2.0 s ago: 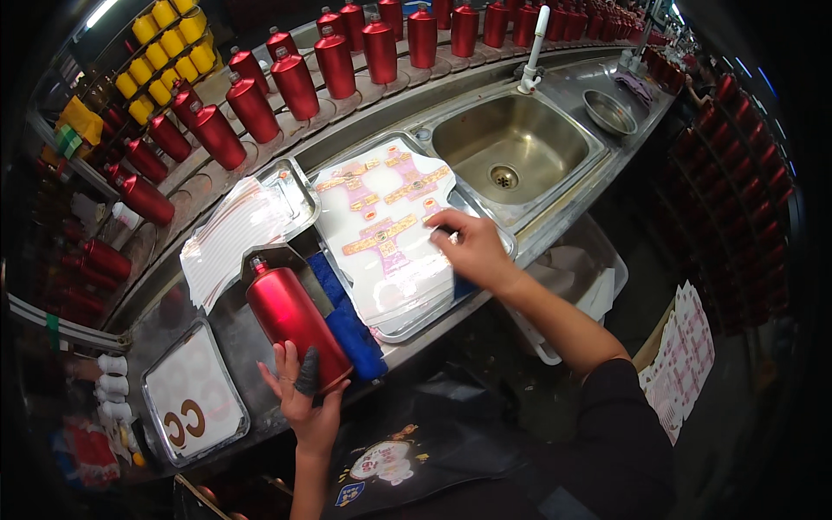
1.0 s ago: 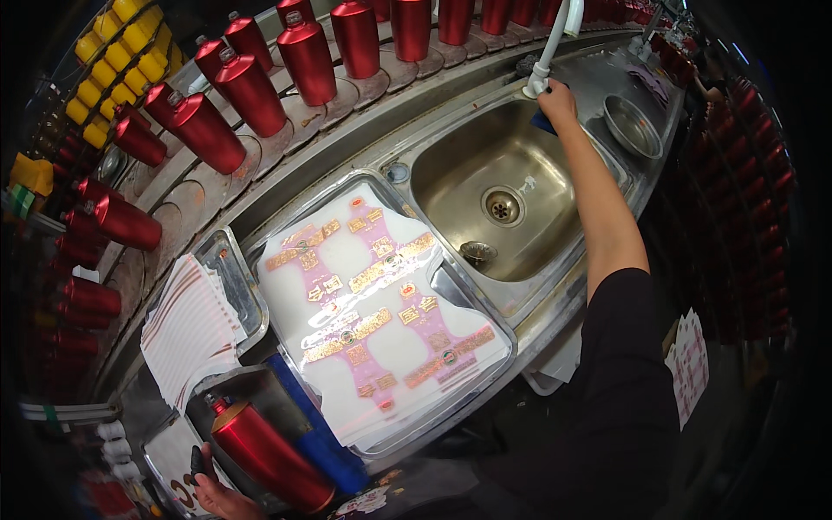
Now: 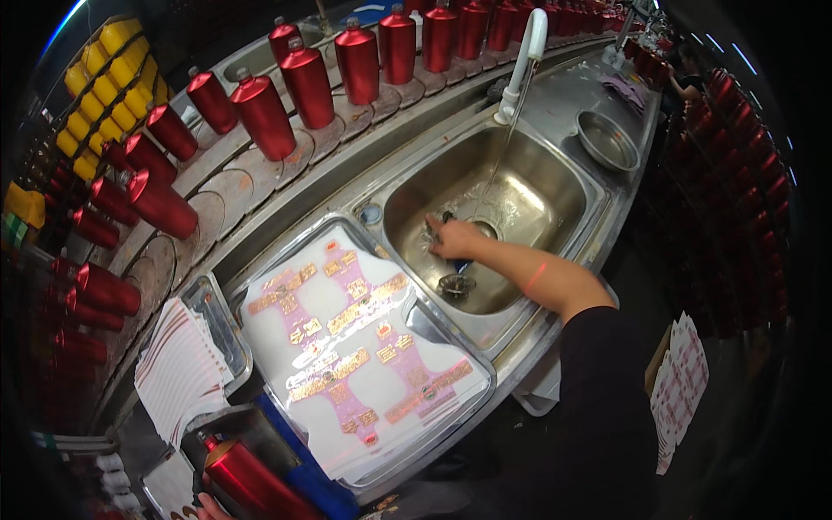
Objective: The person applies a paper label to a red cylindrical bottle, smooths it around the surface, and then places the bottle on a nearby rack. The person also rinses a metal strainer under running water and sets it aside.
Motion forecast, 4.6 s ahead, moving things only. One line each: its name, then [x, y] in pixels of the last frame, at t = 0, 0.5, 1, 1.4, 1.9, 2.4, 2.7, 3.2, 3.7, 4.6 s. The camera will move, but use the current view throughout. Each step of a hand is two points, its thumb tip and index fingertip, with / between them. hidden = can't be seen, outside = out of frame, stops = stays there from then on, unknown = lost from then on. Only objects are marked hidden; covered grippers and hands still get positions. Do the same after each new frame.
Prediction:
metal drain strainer plug: [455, 286] [455, 286] [455, 283] [477, 257] [481, 233] [481, 233] [481, 233] [489, 232] [487, 233] [475, 234]
blue squeegee card: [462, 263] [477, 274] [495, 288] [506, 267] [512, 244] [512, 246] [512, 246] [518, 240] [515, 238] [496, 256]
left hand: [202, 494]/[207, 488] [200, 489]/[207, 485] [197, 497]/[198, 481] [200, 501]/[200, 485] [206, 501]/[205, 488] [207, 505]/[205, 491] [208, 506]/[206, 494] [208, 509]/[208, 499] [207, 505]/[214, 501] [200, 505]/[211, 508]
right hand: [432, 248]/[432, 216] [502, 244]/[517, 233] [461, 284]/[462, 277] [476, 258]/[479, 252] [487, 232]/[489, 228] [487, 230]/[487, 227] [488, 231]/[488, 228] [495, 235]/[498, 227] [489, 236]/[491, 225] [484, 236]/[483, 237]

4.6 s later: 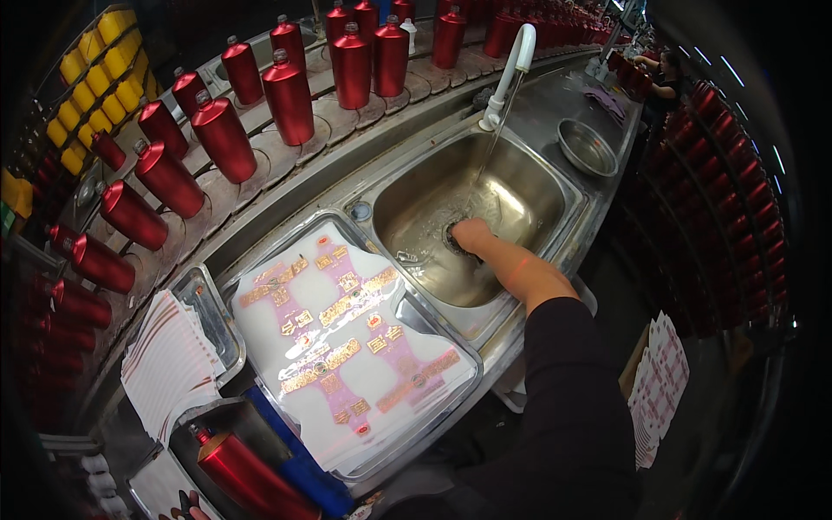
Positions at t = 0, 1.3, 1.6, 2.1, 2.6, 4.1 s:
round metal bowl: [586, 147] [586, 147] [587, 147] [588, 151] [583, 155] [523, 198]
blue squeegee card: [477, 257] hidden [581, 187] [588, 180] [596, 201] [535, 230]
left hand: [191, 505]/[202, 509] [168, 499]/[174, 491] [161, 489]/[169, 480] [162, 478]/[173, 474] [162, 478]/[174, 474] [177, 506]/[180, 494]
right hand: [465, 238]/[464, 239] [589, 158]/[590, 168] [586, 162]/[585, 169] [593, 169]/[591, 170] [595, 179]/[596, 184] [540, 189]/[552, 171]

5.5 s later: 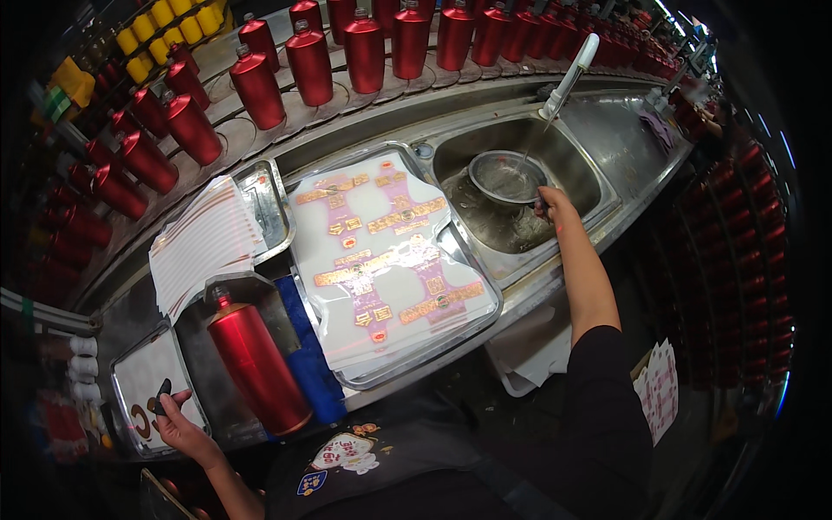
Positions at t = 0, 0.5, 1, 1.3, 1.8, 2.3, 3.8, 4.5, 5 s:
round metal bowl: [507, 177] [511, 167] [502, 158] [510, 164] [523, 153] [528, 171] [531, 158] [518, 165] [535, 153]
blue squeegee card: [541, 208] [547, 208] [545, 204] [555, 205] [554, 198] [566, 204] [559, 200] stops
right hand: [536, 187]/[537, 193] [538, 189]/[542, 193] [531, 182]/[537, 191] [541, 183]/[545, 191] [547, 180]/[551, 183] [560, 184]/[565, 188] [557, 177]/[554, 182] [546, 183]/[546, 188] [555, 179]/[557, 185]

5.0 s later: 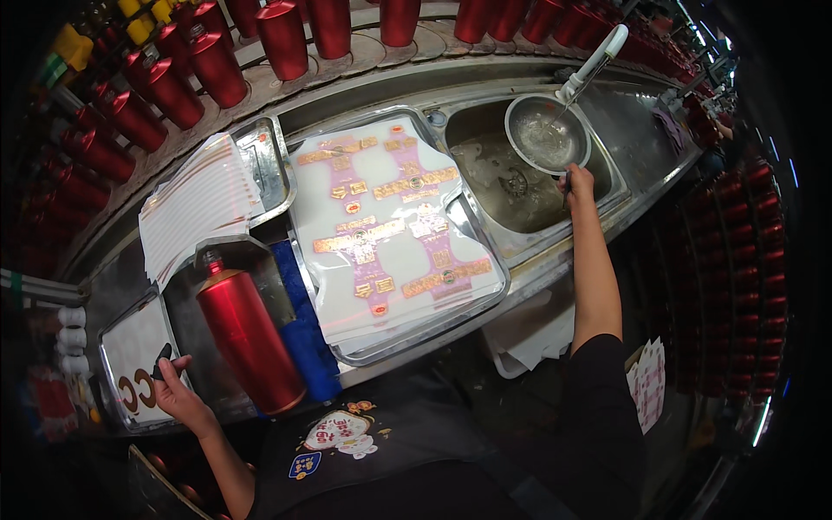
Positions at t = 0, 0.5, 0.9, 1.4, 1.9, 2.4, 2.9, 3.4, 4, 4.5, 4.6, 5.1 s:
round metal bowl: [547, 134] [546, 144] [541, 143] [538, 151] [580, 140] [559, 148] [541, 133] [537, 137] [531, 140] stops
blue squeegee card: [567, 187] [575, 191] [566, 189] [570, 193] [584, 201] [571, 187] [554, 180] [552, 184] [549, 188] stops
left hand: [161, 363]/[168, 354] [160, 362]/[173, 359] [159, 367]/[173, 364] [162, 363]/[178, 361] [162, 356]/[178, 354] [162, 355]/[177, 354] [163, 357]/[181, 355] [162, 354]/[182, 352] [162, 349]/[180, 347] [160, 343]/[177, 341] stops
right hand: [566, 163]/[567, 169] [569, 170]/[573, 174] [563, 168]/[564, 173] [564, 172]/[566, 176] [602, 168]/[611, 155] [581, 167]/[581, 173] [558, 162]/[555, 164] [556, 162]/[552, 167] [550, 165]/[548, 169] [550, 170]/[551, 176] stops

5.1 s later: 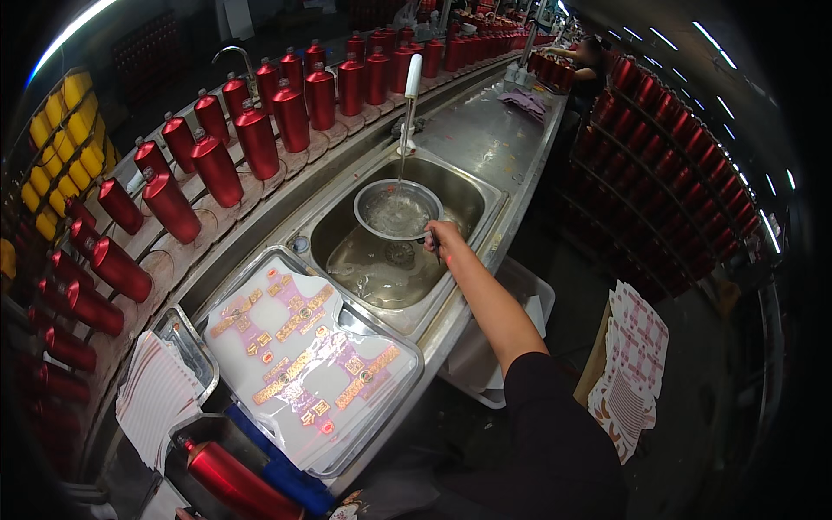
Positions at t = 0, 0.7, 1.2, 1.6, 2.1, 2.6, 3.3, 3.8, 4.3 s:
round metal bowl: [398, 209] [397, 212] [398, 213] [399, 213] [402, 208] [405, 191] [414, 206] [433, 188] [442, 176]
blue squeegee card: [434, 243] [433, 244] [436, 243] [438, 245] [441, 239] [443, 234] [455, 229] [471, 226] [481, 224]
right hand: [425, 224]/[428, 229] [425, 224]/[428, 229] [425, 225]/[429, 230] [427, 225]/[429, 229] [431, 221]/[434, 225] [433, 215]/[436, 217] [446, 208]/[450, 214] [464, 196]/[462, 194] [476, 186]/[480, 175]

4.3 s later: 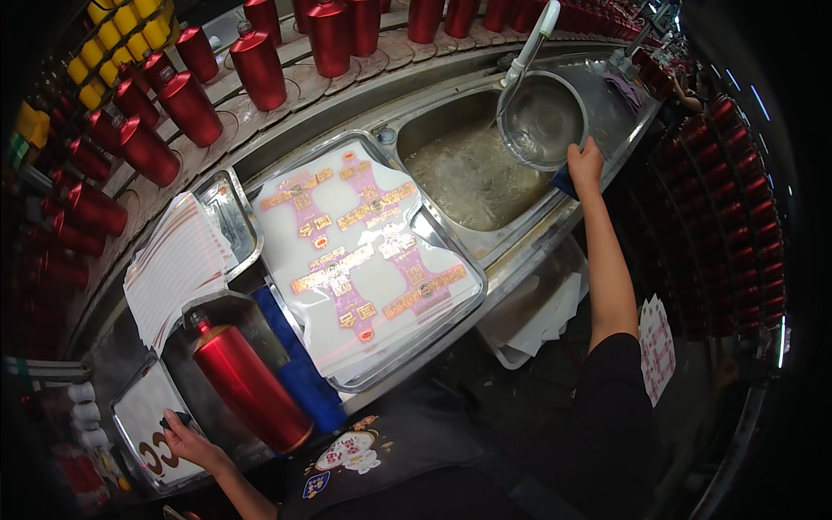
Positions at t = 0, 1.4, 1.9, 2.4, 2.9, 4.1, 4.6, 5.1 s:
round metal bowl: [542, 121] [492, 132] [489, 144] [503, 113] [504, 133] [510, 138] [547, 136] [563, 126]
blue squeegee card: [566, 181] [528, 172] [529, 177] [526, 167] [540, 175] [543, 174] [569, 184] [579, 186]
right hand: [573, 143]/[578, 134] [521, 151]/[521, 155] [520, 159]/[522, 163] [522, 143]/[524, 149] [532, 156]/[536, 160] [537, 156]/[540, 160] [572, 157]/[570, 159] [588, 151]/[592, 155]

